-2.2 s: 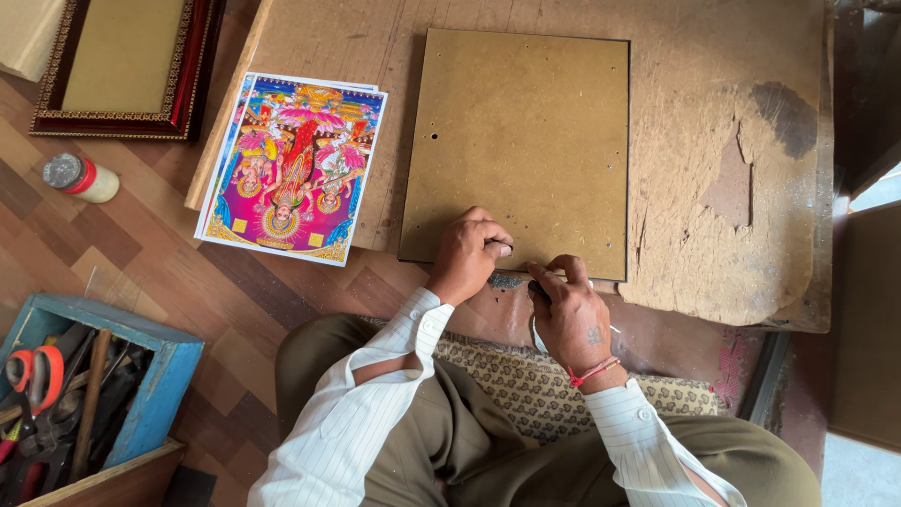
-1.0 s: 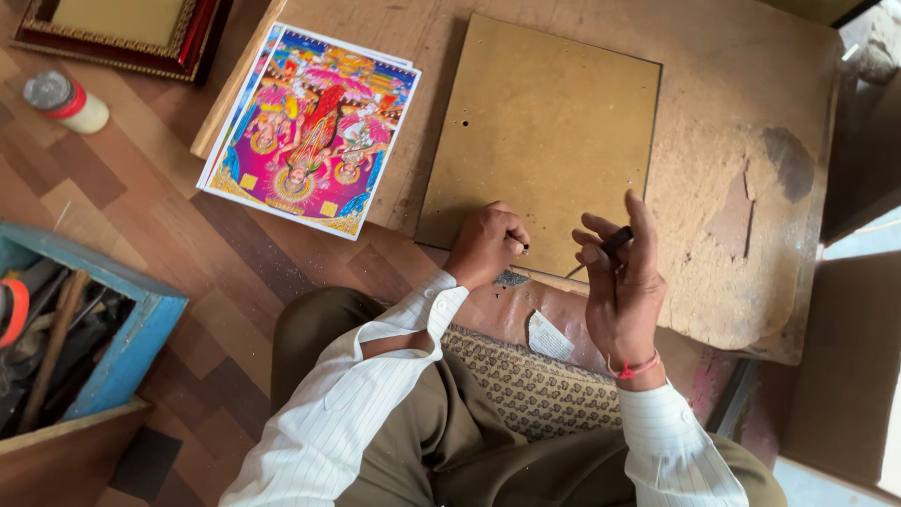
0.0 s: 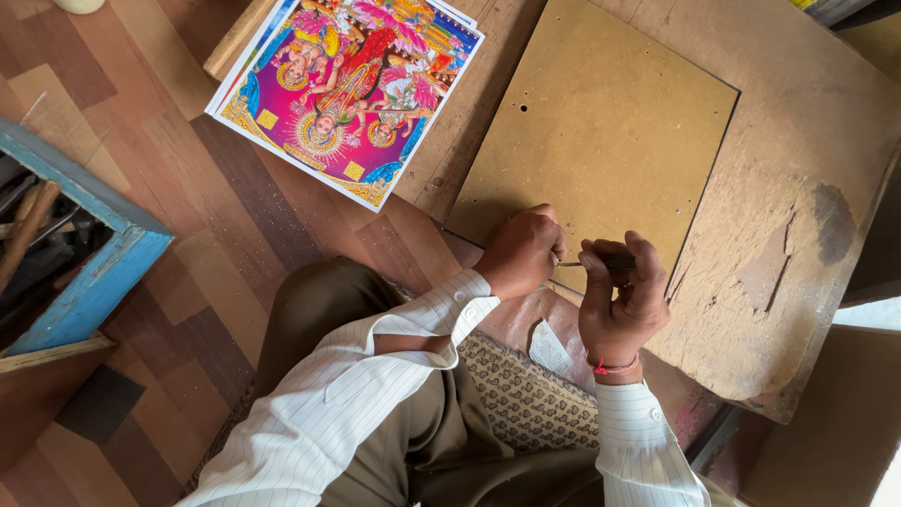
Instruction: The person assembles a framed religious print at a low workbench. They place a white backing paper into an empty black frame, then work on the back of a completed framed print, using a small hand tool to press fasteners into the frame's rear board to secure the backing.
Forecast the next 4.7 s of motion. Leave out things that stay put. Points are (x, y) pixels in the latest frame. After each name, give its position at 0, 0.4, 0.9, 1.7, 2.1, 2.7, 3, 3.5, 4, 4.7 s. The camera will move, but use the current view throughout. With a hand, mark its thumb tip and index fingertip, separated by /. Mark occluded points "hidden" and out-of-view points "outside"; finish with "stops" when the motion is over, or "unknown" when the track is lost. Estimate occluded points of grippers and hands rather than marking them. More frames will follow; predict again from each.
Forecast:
small black-handled screwdriver: (600, 262) (597, 261) (594, 255) (593, 263) (607, 267) (600, 284) (625, 309) (623, 313) (642, 327) (660, 328)
left hand: (547, 250)/(552, 258) (548, 253)/(551, 262) (542, 257)/(553, 263) (549, 261)/(558, 265) (547, 260)/(562, 263) (552, 267)/(569, 269) (569, 294)/(578, 290) (578, 276)/(580, 288) (600, 302)/(606, 308) (612, 299)/(613, 309)
right hand: (592, 253)/(632, 232) (589, 251)/(627, 237) (590, 259)/(618, 223) (590, 260)/(622, 237) (595, 262)/(640, 249) (583, 273)/(608, 277) (614, 308)/(624, 303) (623, 322)/(625, 316) (642, 334)/(648, 338) (671, 342)/(668, 331)

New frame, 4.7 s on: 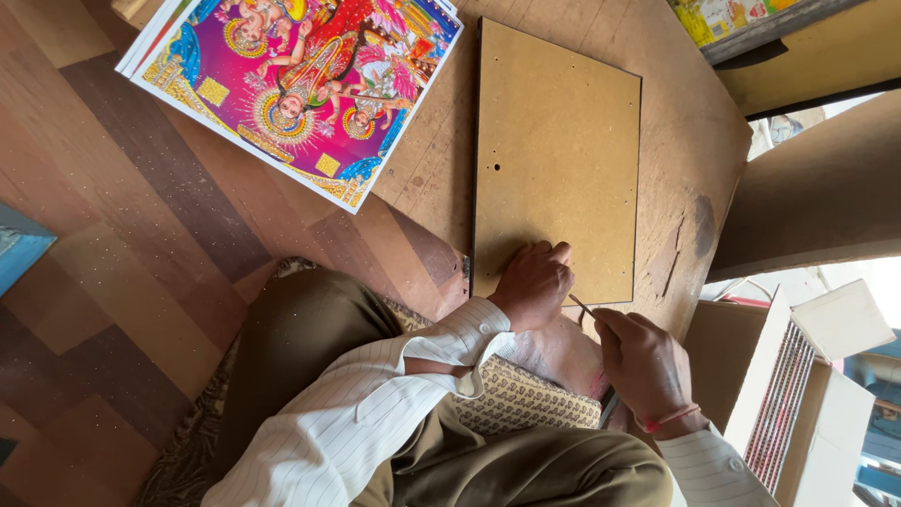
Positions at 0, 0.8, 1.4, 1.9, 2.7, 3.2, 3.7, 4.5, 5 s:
small black-handled screwdriver: (593, 314) (592, 287) (578, 287) (598, 297) (585, 310) (584, 308) stops
left hand: (547, 286)/(548, 295) (544, 285)/(545, 284) (528, 293)/(549, 269) (529, 267)/(533, 268) (542, 262)/(542, 274) (548, 263)/(544, 274) (546, 265)/(542, 279) (548, 273)/(549, 282) (548, 275)/(549, 283)
right hand: (603, 325)/(598, 316) (568, 285)/(575, 281) (553, 288)/(560, 282) (581, 301)/(580, 299) (588, 318)/(581, 306) (588, 314)/(581, 305) (586, 312)/(579, 305) (586, 308)/(577, 298) (581, 298)/(577, 299)

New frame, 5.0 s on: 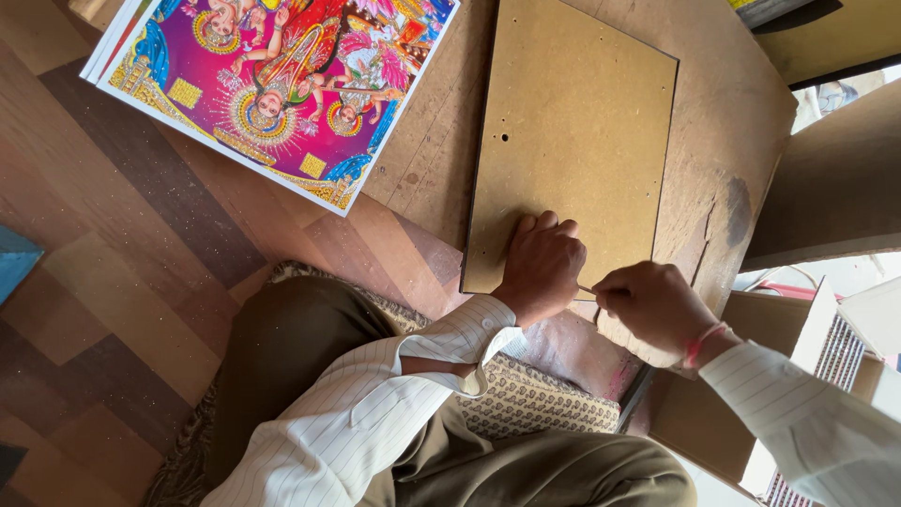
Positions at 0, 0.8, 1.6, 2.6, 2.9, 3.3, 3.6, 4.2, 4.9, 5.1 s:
right hand: (599, 293)/(594, 293) (611, 307)/(606, 300) (606, 308)/(596, 299) (595, 302)/(596, 306) (608, 296)/(597, 308) (599, 292)/(594, 284) (611, 298)/(604, 298) (615, 310)/(598, 296) (621, 322)/(595, 297) (614, 309)/(603, 295)

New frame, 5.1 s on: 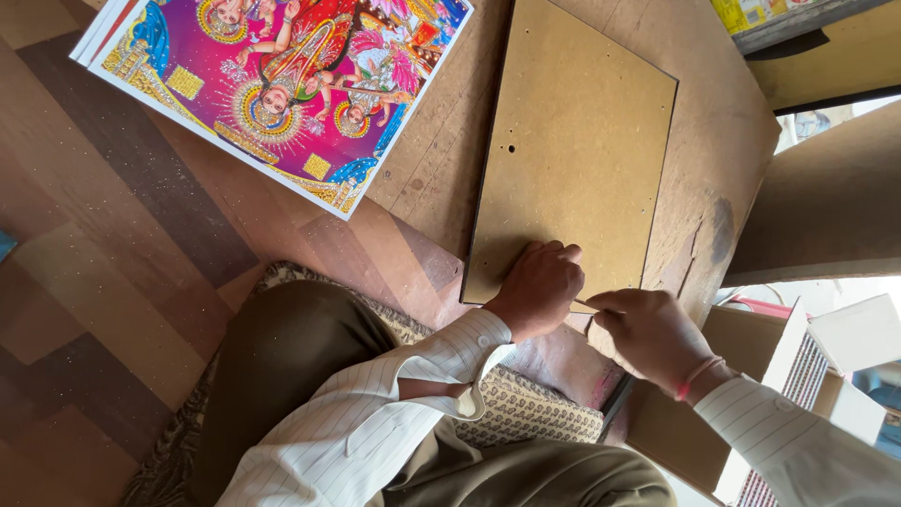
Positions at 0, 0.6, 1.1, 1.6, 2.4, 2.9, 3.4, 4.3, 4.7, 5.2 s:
black-edged picture frame with brown backing board: (573, 165) (573, 165) (573, 165) (573, 165) (573, 165) (573, 165) (573, 165) (571, 170) (558, 179) (533, 183)
small black-handled screwdriver: (595, 308) (592, 311) (602, 314) (605, 310) (599, 308) (594, 304) (599, 306) (615, 352) (600, 301) (636, 288)
left hand: (559, 289)/(559, 297) (555, 286)/(557, 293) (557, 283)/(561, 288) (561, 283)/(560, 292) (560, 282)/(564, 283) (557, 281)/(564, 282) (562, 279)/(565, 281) (513, 194)/(506, 159) (488, 212)/(471, 190) (482, 274)/(477, 277)
right hand: (602, 319)/(591, 305) (601, 331)/(588, 313) (591, 316)/(591, 304) (595, 305)/(587, 303) (594, 310)/(588, 307) (603, 320)/(582, 303) (597, 306)/(591, 303) (594, 336)/(593, 341) (569, 271)/(589, 287) (613, 277)/(619, 260)

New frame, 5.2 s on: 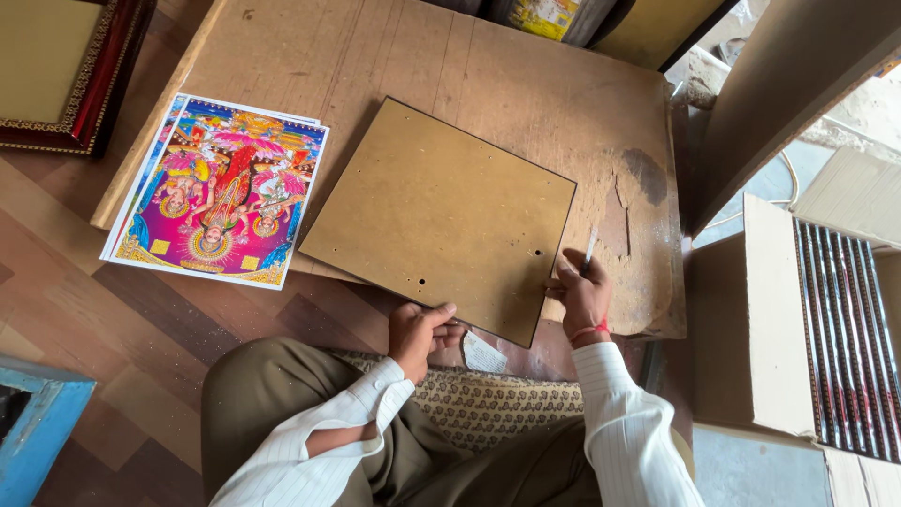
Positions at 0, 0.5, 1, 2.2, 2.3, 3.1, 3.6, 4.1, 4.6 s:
black-edged picture frame with brown backing board: (448, 217) (439, 201) (428, 209) (433, 198) (432, 196) (440, 197) stops
small black-handled screwdriver: (587, 259) (545, 283) (579, 289) (545, 290) (545, 290) (559, 289) (558, 292) (579, 271) (474, 273)
left hand: (448, 306)/(450, 311) (445, 298)/(441, 296) (454, 303)/(440, 307) (410, 247)/(410, 241) (413, 248)/(413, 242) (411, 264)/(413, 259) (411, 258)/(411, 251) (421, 257)/(418, 253) (423, 248)/(423, 247)
right hand: (559, 259)/(561, 244) (523, 290)/(533, 270) (567, 277)/(555, 275) (522, 287)/(523, 286) (521, 290)/(523, 289) (537, 288)/(538, 288) (538, 289)/(537, 288) (557, 283)/(565, 271) (475, 275)/(486, 250)

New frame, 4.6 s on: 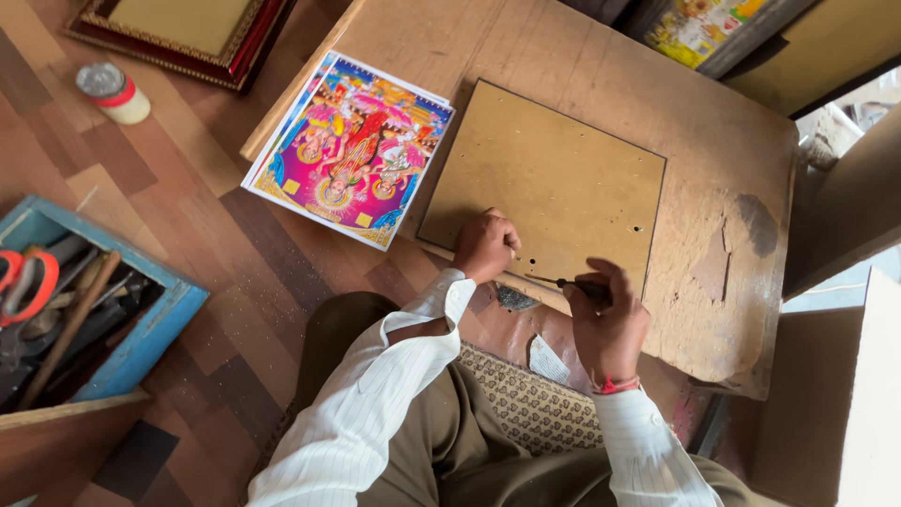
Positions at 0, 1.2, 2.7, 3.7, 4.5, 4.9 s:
black-edged picture frame with brown backing board: (548, 193) (548, 193) (548, 193) (548, 211) (551, 210) (561, 205)
small black-handled screwdriver: (570, 284) (537, 226) (559, 248) (653, 340) (635, 345) (603, 287)
left hand: (515, 247)/(516, 246) (530, 253)/(524, 253) (522, 258)/(526, 260) (548, 263)/(546, 267) (534, 269)/(530, 266) (535, 271)/(540, 263)
right hand: (571, 287)/(589, 265) (535, 230)/(531, 190) (555, 247)/(558, 209) (642, 318)/(635, 315) (633, 314)/(637, 318) (592, 280)/(606, 259)

